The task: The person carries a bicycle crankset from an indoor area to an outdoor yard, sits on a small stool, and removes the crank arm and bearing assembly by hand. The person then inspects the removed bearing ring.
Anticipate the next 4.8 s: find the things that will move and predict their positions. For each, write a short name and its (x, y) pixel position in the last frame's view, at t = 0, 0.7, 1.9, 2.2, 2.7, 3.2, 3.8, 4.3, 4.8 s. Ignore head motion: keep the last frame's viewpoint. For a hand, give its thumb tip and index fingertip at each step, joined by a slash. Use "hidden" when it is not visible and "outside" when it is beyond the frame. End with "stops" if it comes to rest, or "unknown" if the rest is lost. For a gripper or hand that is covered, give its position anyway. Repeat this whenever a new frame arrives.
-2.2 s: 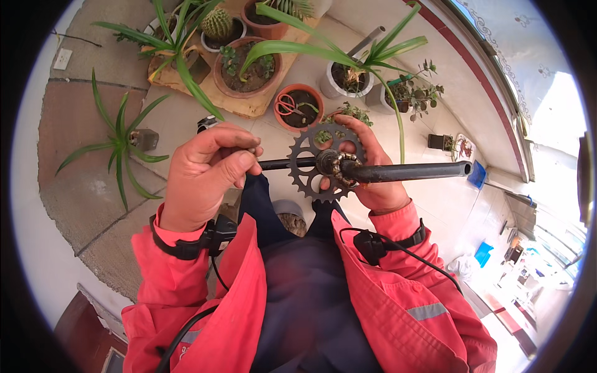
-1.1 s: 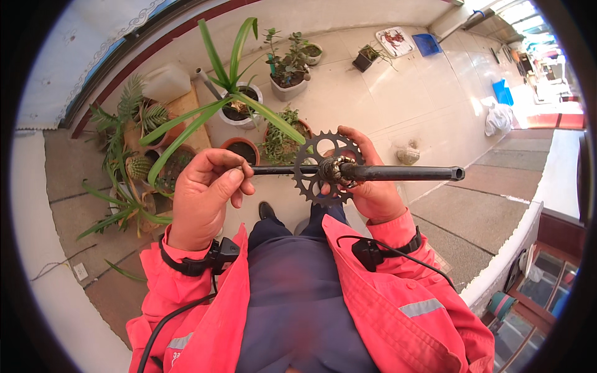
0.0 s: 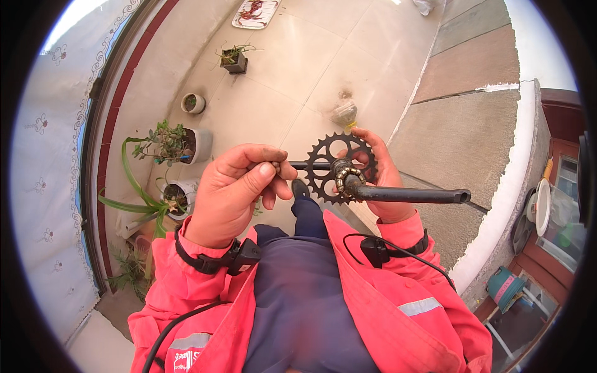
black bicycle crankset with chainring: (343, 172) (342, 70) outside outside hidden hidden hidden hidden hidden
small metal nut: (276, 167) (224, 59) outside hidden hidden hidden hidden hidden hidden
left hand: (266, 165)/(282, 153) (218, 59)/(223, 55) outside outside outside outside unknown
right hand: (348, 181)/(356, 128) (348, 75)/(358, 47) outside outside unknown

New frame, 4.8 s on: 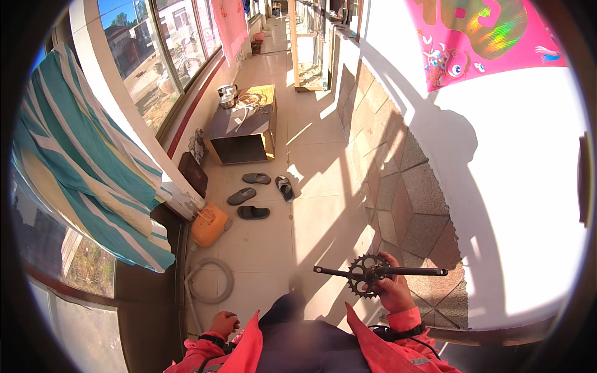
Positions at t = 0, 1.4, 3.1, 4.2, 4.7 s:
black bicycle crankset with chainring: (370, 275) (313, 48) (260, 24) (282, 18) (285, 14)
left hand: (235, 317)/(236, 316) (273, 99)/(274, 102) (240, 69)/(237, 70) (259, 33)/(259, 35) (263, 29)/(262, 30)
right hand: (379, 282)/(381, 254) (317, 45)/(315, 47) (262, 21)/(261, 24) (283, 15)/(285, 18) (286, 12)/(288, 14)

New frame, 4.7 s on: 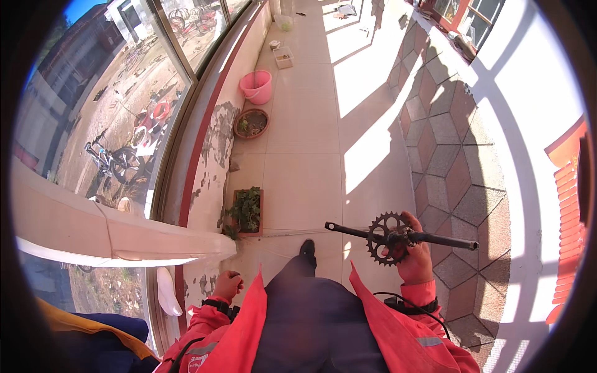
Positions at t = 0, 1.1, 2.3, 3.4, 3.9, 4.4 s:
black bicycle crankset with chainring: (392, 239) (375, 27) outside outside outside outside
left hand: (240, 278)/(239, 276) (294, 82)/(293, 86) (304, 12)/(303, 14) outside outside outside
right hand: (412, 246)/(405, 213) (383, 21)/(379, 26) outside outside outside outside

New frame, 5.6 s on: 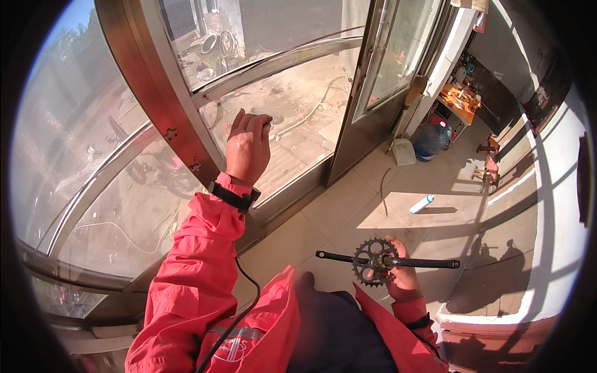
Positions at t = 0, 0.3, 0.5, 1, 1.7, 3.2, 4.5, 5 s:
black bicycle crankset with chainring: (375, 262) (343, 184) (322, 153) (272, 121) hidden (201, 102) (258, 89) (243, 78)
metal-framed glass door: (280, 63) (287, 58) (287, 52) (271, 45) (263, 32) hidden hidden hidden
left hand: (265, 125)/(266, 121) (253, 70)/(253, 67) (244, 67)/(243, 64) (230, 49)/(229, 47) (251, 28)/(251, 25) (154, 113)/(155, 112) (184, 129)/(185, 130) (184, 114)/(185, 114)
right hand: (391, 264)/(389, 238) (356, 182)/(344, 166) (331, 150)/(317, 138) (279, 114)/(265, 115) (232, 98)/(223, 105) (207, 92)/(203, 93) (263, 83)/(264, 82) (248, 72)/(248, 72)

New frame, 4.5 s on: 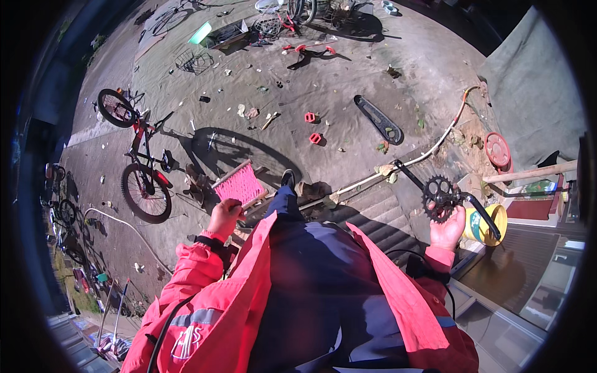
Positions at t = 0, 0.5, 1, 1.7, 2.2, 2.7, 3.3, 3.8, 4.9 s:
black bicycle crankset with chainring: (440, 199) (398, 115) (398, 65) (422, 30) (432, 14) (442, 8) outside outside outside
left hand: (238, 207)/(241, 205) (230, 132)/(232, 131) (261, 82)/(262, 84) (317, 31)/(317, 33) (347, 5)/(347, 7) outside outside outside outside
right hand: (459, 203)/(455, 185) (420, 116)/(412, 104) (418, 64)/(410, 59) (436, 28)/(430, 28) (444, 11)/(441, 15) (452, 8)/(448, 9) outside/(460, 0) outside outside

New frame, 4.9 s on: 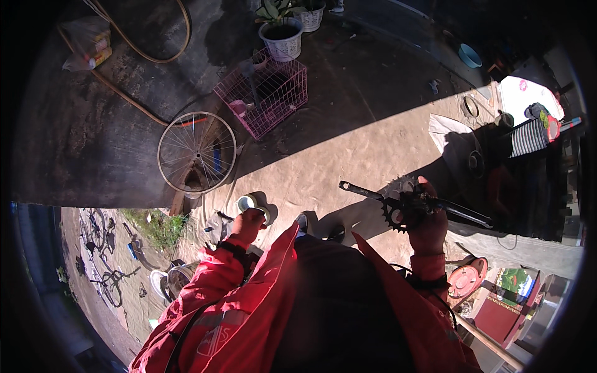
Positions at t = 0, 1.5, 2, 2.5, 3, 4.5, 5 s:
black bicycle crankset with chainring: (407, 204) (397, 219) (416, 305) (337, 372) outside outside outside
left hand: (262, 216)/(263, 214) (261, 196)/(263, 196) (325, 193)/(324, 190) (400, 250)/(401, 248) (374, 332)/(375, 330) outside outside
right hand: (435, 196)/(421, 179) (429, 219)/(416, 199) (425, 312)/(430, 298) outside outside outside outside

